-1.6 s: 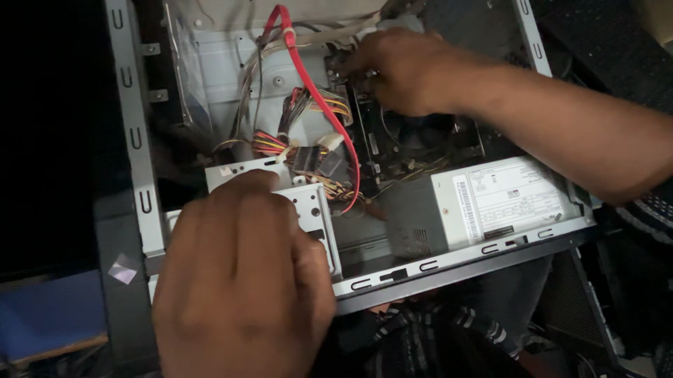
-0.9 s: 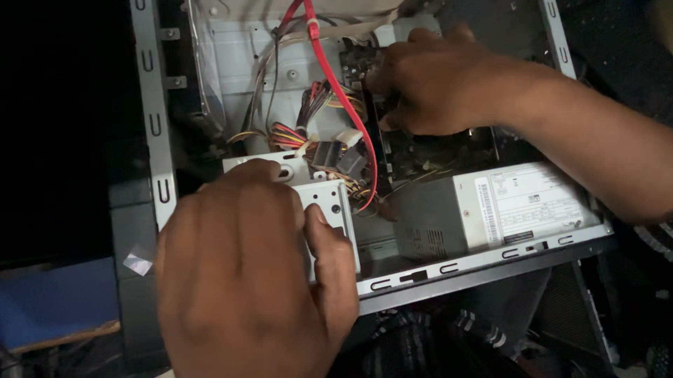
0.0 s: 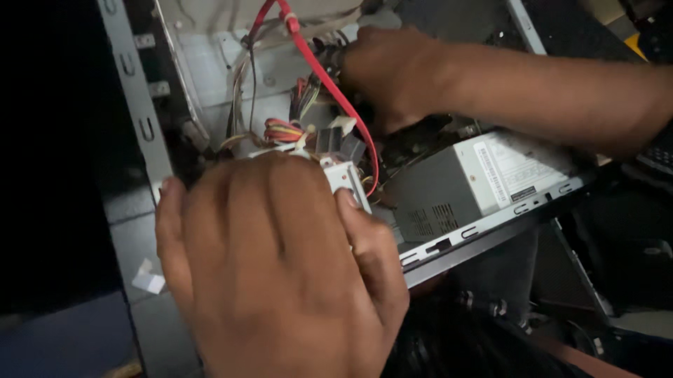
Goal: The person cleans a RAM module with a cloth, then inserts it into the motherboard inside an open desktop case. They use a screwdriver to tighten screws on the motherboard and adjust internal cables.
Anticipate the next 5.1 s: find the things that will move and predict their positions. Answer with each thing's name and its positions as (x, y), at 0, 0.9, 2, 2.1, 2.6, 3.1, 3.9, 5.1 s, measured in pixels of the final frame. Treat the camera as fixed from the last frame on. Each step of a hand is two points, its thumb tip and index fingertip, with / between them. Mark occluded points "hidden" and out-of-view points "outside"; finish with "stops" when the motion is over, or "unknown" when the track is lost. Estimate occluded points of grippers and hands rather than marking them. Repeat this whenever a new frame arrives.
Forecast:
black power cord: hidden hidden hidden hidden hidden (558, 160) (564, 127) (473, 174)
left hand: (342, 197)/(304, 166) (340, 147)/(336, 99) (287, 145)/(280, 115) (288, 149)/(283, 124) (283, 182)/(280, 154) (264, 157)/(263, 108) (264, 133)/(250, 105) (288, 123)/(285, 61)
right hand: (379, 134)/(354, 93) (525, 83)/(531, 66) (473, 163)/(473, 130) (469, 170)/(474, 137) (473, 188)/(482, 146) (458, 153)/(472, 119) (531, 115)/(534, 109) (440, 172)/(438, 162)

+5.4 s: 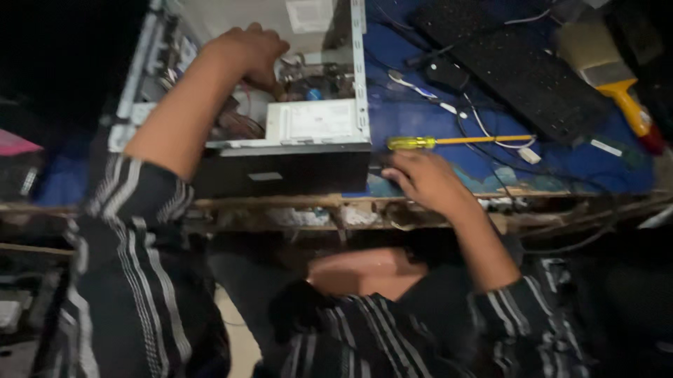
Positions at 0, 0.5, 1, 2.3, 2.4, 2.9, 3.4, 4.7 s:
yellow screwdriver: (450, 141) (450, 141) (450, 141) (450, 141) (450, 141) (450, 141) (450, 141) (464, 50)
black power cord: (405, 173) (427, 166) (434, 173) stops
open desktop computer case: (252, 79) (252, 79) (252, 79) (258, 96) (246, 90) (256, 85) stops
left hand: (281, 98)/(287, 47) (151, 107)/(142, 59) (104, 84)/(117, 49) (97, 129)/(146, 112) (44, 130)/(113, 96) outside (264, 31)/(255, 5) (279, 31)/(279, 22)
right hand: (385, 174)/(398, 170) (406, 183)/(414, 178) (413, 189)/(416, 183) (369, 142)/(399, 82) (367, 143)/(394, 81) (382, 116)/(364, 94) (398, 88)/(368, 58) (463, 56)/(478, 23)

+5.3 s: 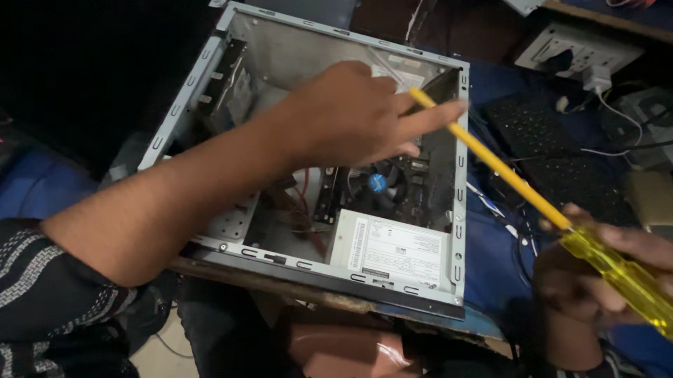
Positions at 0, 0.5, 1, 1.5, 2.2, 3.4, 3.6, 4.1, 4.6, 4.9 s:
yellow screwdriver: (536, 202) (339, 27) (302, 38) (306, 44) (214, 18) (202, 22) (206, 26) (207, 30) (258, 33) (199, 32)
left hand: (413, 156)/(452, 101) (369, 77)/(372, 88) (333, 101)/(334, 102) (335, 112)/(334, 108) outside/(307, 1) (311, 19)/(305, 27) (312, 25)/(302, 28) (302, 28)/(296, 30) (301, 21)/(300, 38) (294, 35)/(284, 29)
right hand: (598, 293)/(646, 274) (474, 189)/(509, 147) (454, 194)/(469, 157) (454, 198)/(470, 158) (461, 182)/(462, 152) (443, 198)/(451, 146) (443, 198)/(451, 146) (441, 198)/(451, 145) (429, 199)/(440, 142) (438, 197)/(445, 144)

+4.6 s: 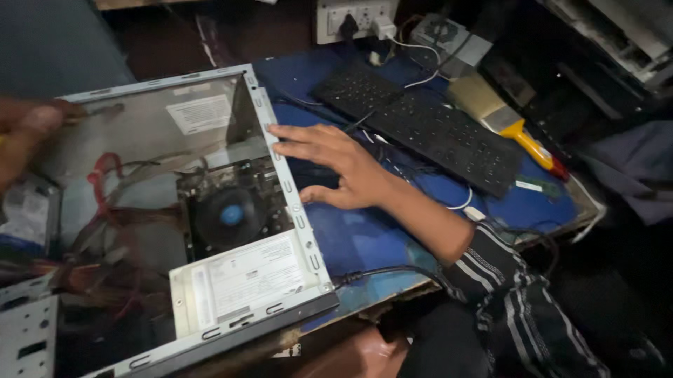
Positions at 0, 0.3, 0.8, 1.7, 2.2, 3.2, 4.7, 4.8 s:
yellow screwdriver: (5, 139) outside outside outside outside outside outside outside
left hand: (73, 101)/(92, 116) (71, 118)/(64, 116) (81, 115)/(80, 120) (62, 111)/(75, 117) (63, 113)/(70, 119) (68, 107)/(70, 108) (94, 90)/(86, 90) (91, 102)/(77, 98)
right hand: (302, 200)/(280, 145) (310, 194)/(287, 144) (394, 77)/(384, 57) (376, 170)/(369, 140) (375, 172)/(368, 142) (372, 167)/(367, 139) unknown

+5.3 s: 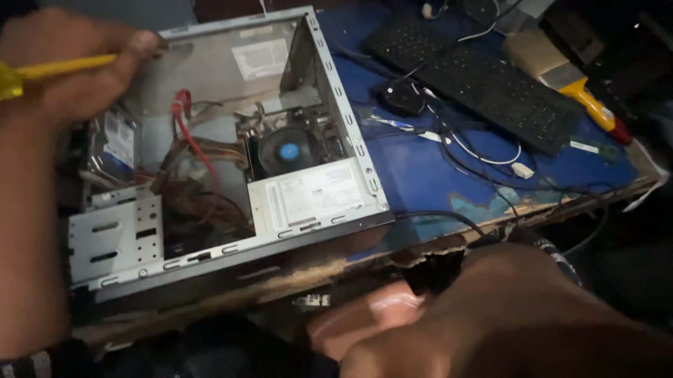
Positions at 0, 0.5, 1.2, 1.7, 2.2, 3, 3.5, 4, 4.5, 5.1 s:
yellow screwdriver: (37, 71) (45, 87) (128, 126) (172, 121) (179, 118) (184, 119) (185, 122) stops
left hand: (150, 44)/(142, 51) (155, 53)/(143, 54) (220, 97)/(221, 99) (243, 110)/(232, 128) (245, 110)/(220, 137) (247, 114)/(228, 139) (247, 116)/(232, 135) stops
right hand: outside (462, 73)/(413, 41) (429, 67)/(437, 72) (468, 50)/(469, 63) (465, 48)/(468, 70) (462, 47)/(464, 66) (461, 46)/(463, 64) stops

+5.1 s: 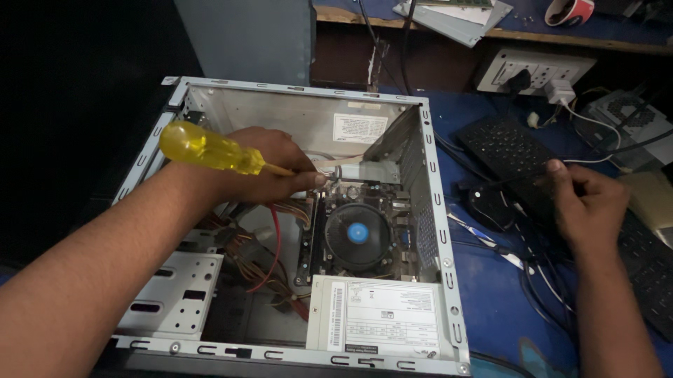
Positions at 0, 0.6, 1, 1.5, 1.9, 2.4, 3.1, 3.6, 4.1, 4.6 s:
yellow screwdriver: (264, 166) (262, 174) (258, 177) (256, 178) (224, 181) (231, 177) (261, 172) (268, 174) stops
left hand: (322, 181)/(303, 187) (323, 191)/(308, 189) (319, 199)/(309, 189) (311, 200)/(301, 189) (283, 197)/(281, 205) (302, 205)/(289, 199) (317, 195)/(315, 184) stops
right hand: (554, 164)/(550, 183) (552, 163)/(546, 181) (550, 164)/(544, 180) (549, 163)/(544, 187) (529, 166)/(523, 188) (537, 165)/(536, 181) (551, 164)/(551, 181) stops

